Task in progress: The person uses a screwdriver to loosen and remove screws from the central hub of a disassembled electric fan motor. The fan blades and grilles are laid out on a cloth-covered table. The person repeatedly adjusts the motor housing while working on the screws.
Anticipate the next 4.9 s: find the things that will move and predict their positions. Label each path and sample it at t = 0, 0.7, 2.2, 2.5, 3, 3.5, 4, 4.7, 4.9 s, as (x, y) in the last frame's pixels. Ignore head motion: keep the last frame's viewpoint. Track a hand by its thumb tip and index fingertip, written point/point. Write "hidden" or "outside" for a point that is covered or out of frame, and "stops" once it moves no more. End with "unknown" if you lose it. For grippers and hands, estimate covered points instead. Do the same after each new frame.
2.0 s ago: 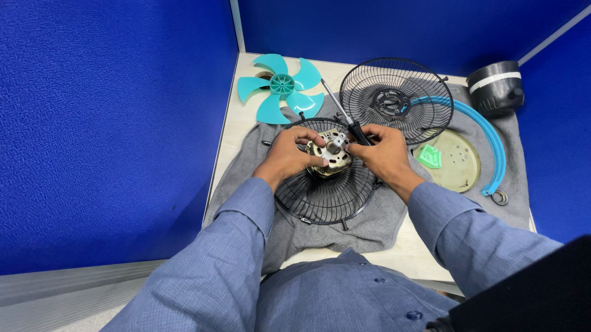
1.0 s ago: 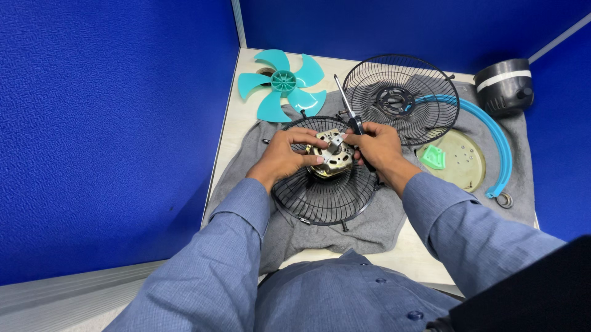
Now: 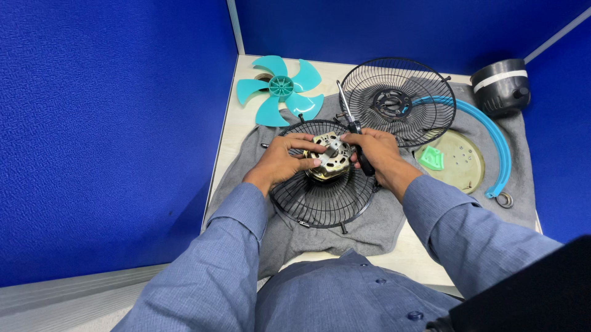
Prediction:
black-handled screwdriver: (354, 125) (447, 174) (463, 168) (449, 141) (404, 135) (476, 181) (486, 181) (480, 179) (480, 177)
bent metal bracket: (331, 150) (316, 147) (324, 145) stops
left hand: (319, 166)/(324, 150) (323, 165)/(330, 138) (337, 163)/(332, 140) (338, 153)/(329, 140) stops
right hand: (344, 138)/(345, 140) (430, 176)/(435, 180) (443, 175)/(447, 181) (424, 146)/(426, 147) (382, 141)/(378, 137) (453, 181)/(455, 184) (462, 187)/(470, 199) (458, 187)/(464, 200) (460, 186)/(466, 195)

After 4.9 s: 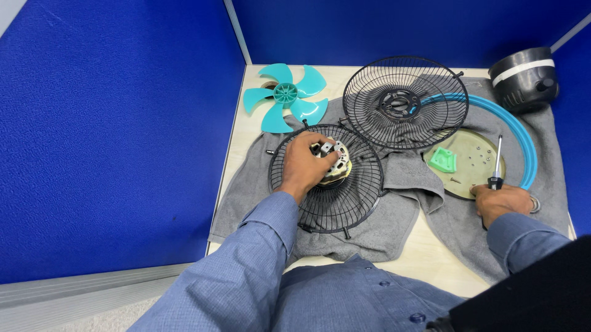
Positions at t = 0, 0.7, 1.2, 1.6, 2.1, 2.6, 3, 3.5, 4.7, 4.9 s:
black-handled screwdriver: (496, 179) (401, 123) (361, 123) (342, 120) (365, 117) (360, 120) (378, 107) (367, 102) (348, 100) (353, 105)
right hand: (474, 189)/(481, 198) (372, 138)/(374, 132) (344, 143)/(345, 138) (341, 140)/(342, 135) (351, 138)/(350, 133) (370, 129)/(371, 116) (385, 101)/(401, 85) (365, 92)/(384, 72) (346, 89)/(353, 55) (349, 82)/(374, 77)

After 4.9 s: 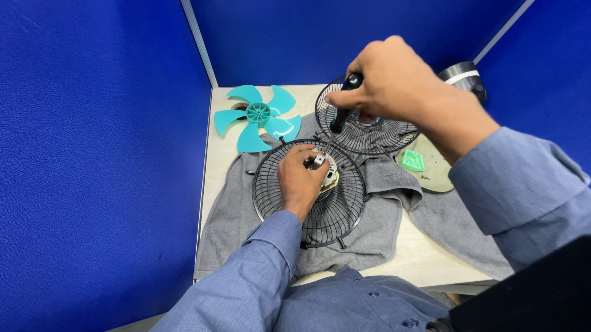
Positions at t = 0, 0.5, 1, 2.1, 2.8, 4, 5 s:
right hand: (333, 100)/(353, 92) (347, 100)/(349, 83) (353, 93)/(338, 74) (324, 102)/(341, 91) (332, 107)/(315, 86) (329, 102)/(319, 78) (332, 105)/(326, 82)

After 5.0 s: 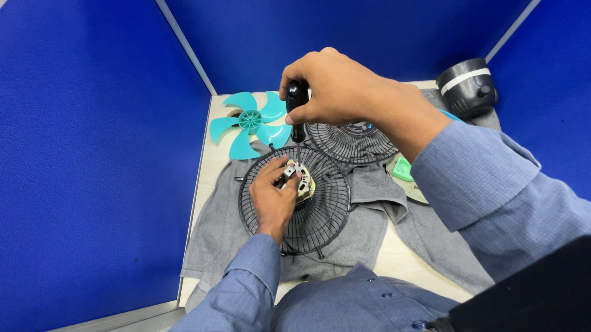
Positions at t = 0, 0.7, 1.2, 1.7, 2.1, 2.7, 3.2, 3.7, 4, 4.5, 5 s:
black-handled screwdriver: (297, 127) (300, 106) (377, 126) (433, 107) (460, 96) (504, 105) (490, 165) (467, 237) (466, 228) (433, 210) (385, 211)
bent metal bracket: (288, 172) (289, 163) (293, 148) (301, 139) (381, 152) (412, 154) (419, 164) (408, 201) (424, 181) (423, 176) (422, 169)
left hand: (296, 176)/(291, 164) (300, 163)/(293, 154) (309, 150)/(302, 140) (312, 140)/(309, 132) (400, 163)/(388, 151) (427, 159)/(419, 157) (422, 173)/(419, 155) (405, 210)/(399, 196) (396, 207)/(385, 189) (374, 187)/(366, 169) (321, 193)/(303, 156)
right hand: (293, 122)/(289, 98) (294, 85)/(301, 66) (365, 83)/(370, 79) (442, 66)/(453, 57) (503, 41)/(518, 38) (558, 55)/(568, 49) (490, 122)/(490, 113) (417, 212)/(414, 211) (427, 190)/(427, 190) (387, 173)/(387, 164) (335, 189)/(334, 163)

